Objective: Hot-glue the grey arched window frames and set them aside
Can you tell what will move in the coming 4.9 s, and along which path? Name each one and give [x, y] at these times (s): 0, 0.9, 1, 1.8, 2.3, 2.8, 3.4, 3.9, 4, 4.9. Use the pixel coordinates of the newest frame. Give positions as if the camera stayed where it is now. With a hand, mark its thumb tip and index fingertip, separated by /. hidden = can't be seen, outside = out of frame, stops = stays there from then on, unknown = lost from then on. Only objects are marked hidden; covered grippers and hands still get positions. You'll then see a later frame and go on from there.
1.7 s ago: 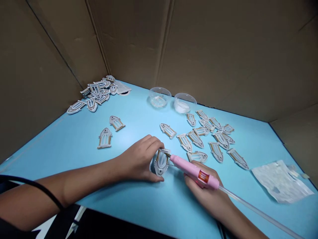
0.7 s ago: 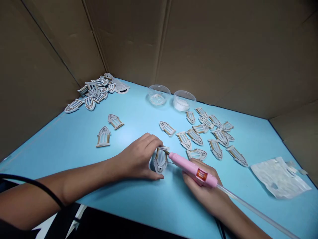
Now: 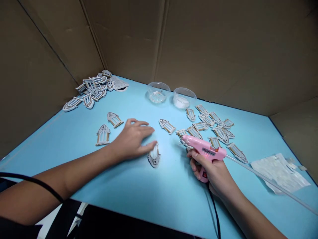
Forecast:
pink hot glue gun: [205, 150] [204, 153] [200, 155] [191, 167] [192, 168] [192, 169] [203, 150] [207, 150] [208, 150] [193, 164]
grey arched window frame: [115, 119] [144, 140] [150, 145] [159, 158] [159, 158] [159, 158] [157, 157] [154, 160] [152, 154] [160, 159]
left hand: [154, 143]/[152, 139] [142, 148]/[150, 128] [146, 154]/[157, 129] [159, 166]/[173, 143] [162, 165]/[171, 145] [163, 165]/[170, 146] [160, 164]/[162, 151] [147, 160]/[161, 148] [149, 165]/[159, 146] [158, 172]/[169, 149]
right hand: [190, 150]/[189, 157] [188, 156]/[190, 162] [185, 159]/[185, 162] [183, 171]/[191, 177] [185, 172]/[195, 179] [184, 172]/[194, 179] [190, 151]/[187, 157] [192, 151]/[191, 157] [192, 151]/[191, 157] [184, 169]/[192, 175]

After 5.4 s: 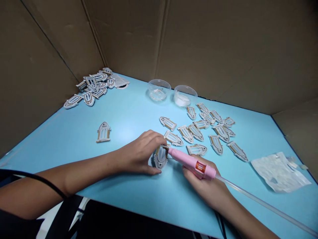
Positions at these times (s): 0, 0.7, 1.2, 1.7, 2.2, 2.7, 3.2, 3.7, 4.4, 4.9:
pink hot glue gun: [194, 164] [196, 165] [209, 148] [210, 149] [214, 144] [219, 144] [224, 141] [222, 144] [218, 144] [203, 152]
grey arched window frame: [160, 157] [161, 157] [156, 155] [155, 154] [169, 155] [171, 162] [171, 162] [171, 162] [171, 162] [175, 137]
grey arched window frame: [103, 132] [103, 132] [103, 132] [103, 132] [103, 132] [103, 132] [103, 132] [103, 132] [159, 174] [164, 148]
left hand: [162, 170]/[168, 148] [164, 171]/[167, 149] [156, 174]/[166, 144] [148, 154]/[144, 160] [154, 142]/[163, 145] [163, 142]/[172, 145] [162, 115]/[159, 119] [104, 110]/[101, 100] [158, 188]/[169, 166] [157, 163]/[168, 136]
right hand: [185, 169]/[194, 174] [186, 169]/[194, 175] [192, 149]/[193, 156] [192, 149]/[195, 157] [197, 145]/[200, 152] [201, 145]/[203, 149] [206, 143]/[207, 148] [204, 147]/[208, 157] [201, 146]/[202, 150] [188, 154]/[188, 157]

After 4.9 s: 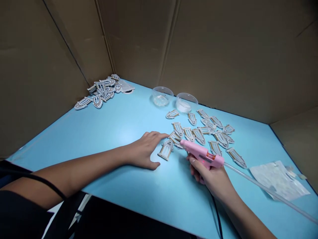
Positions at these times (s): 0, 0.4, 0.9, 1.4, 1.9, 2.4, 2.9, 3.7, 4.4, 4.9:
pink hot glue gun: [203, 155] [211, 151] [195, 167] [193, 167] [195, 167] [204, 150] [210, 150] [194, 159] [193, 164] [193, 165]
grey arched window frame: [166, 150] [160, 158] [163, 153] [164, 155] [164, 154] [161, 156] [157, 152] [157, 153] [163, 158] [162, 158]
left hand: [158, 164]/[170, 139] [155, 169]/[169, 144] [161, 168]/[169, 136] [162, 169]/[170, 140] [162, 170]/[168, 141] [159, 169]/[169, 150] [150, 150]/[160, 145] [151, 167]/[161, 146] [164, 175]/[167, 149] [164, 174]/[166, 149]
right hand: [189, 155]/[189, 159] [196, 151]/[195, 156] [185, 168]/[193, 176] [187, 170]/[196, 178] [185, 169]/[195, 177] [191, 151]/[190, 159] [194, 150]/[195, 157] [184, 165]/[190, 172] [186, 170]/[191, 175] [186, 170]/[193, 175]

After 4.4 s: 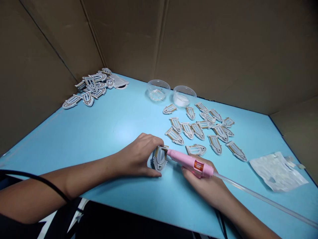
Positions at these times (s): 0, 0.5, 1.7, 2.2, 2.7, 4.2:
pink hot glue gun: [192, 163] [192, 164] [210, 148] outside [312, 192] [309, 191]
grey arched window frame: [160, 157] [160, 158] [154, 154] [154, 154] [155, 153] [154, 141]
grey arched window frame: [236, 151] [236, 151] [236, 151] [236, 151] [236, 151] [227, 146]
left hand: [162, 176]/[164, 148] [162, 175]/[163, 149] [138, 122]/[131, 133] [150, 134]/[145, 137] [157, 145]/[151, 133] [158, 147]/[156, 127]
right hand: [185, 169]/[191, 174] [185, 169]/[193, 174] [192, 148]/[194, 156] [281, 165]/[280, 168] [284, 183]/[292, 195] [227, 136]/[229, 132]

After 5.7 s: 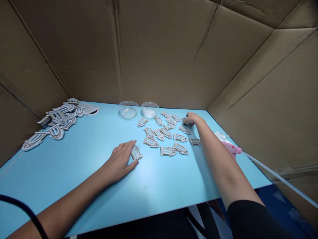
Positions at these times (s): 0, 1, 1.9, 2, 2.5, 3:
stack of grey arched window frames: [186, 121] [167, 113] [169, 117] [174, 115] [186, 127] [196, 139]
left hand: [136, 160]/[137, 143] [136, 160]/[137, 143] [136, 160]/[136, 142] [136, 160]/[137, 142] [136, 159]/[136, 141] [151, 166]/[158, 151]
right hand: [183, 120]/[185, 118] [166, 114]/[167, 110] [166, 120]/[167, 113] [171, 119]/[172, 112] [183, 133]/[183, 122] [195, 147]/[191, 133]

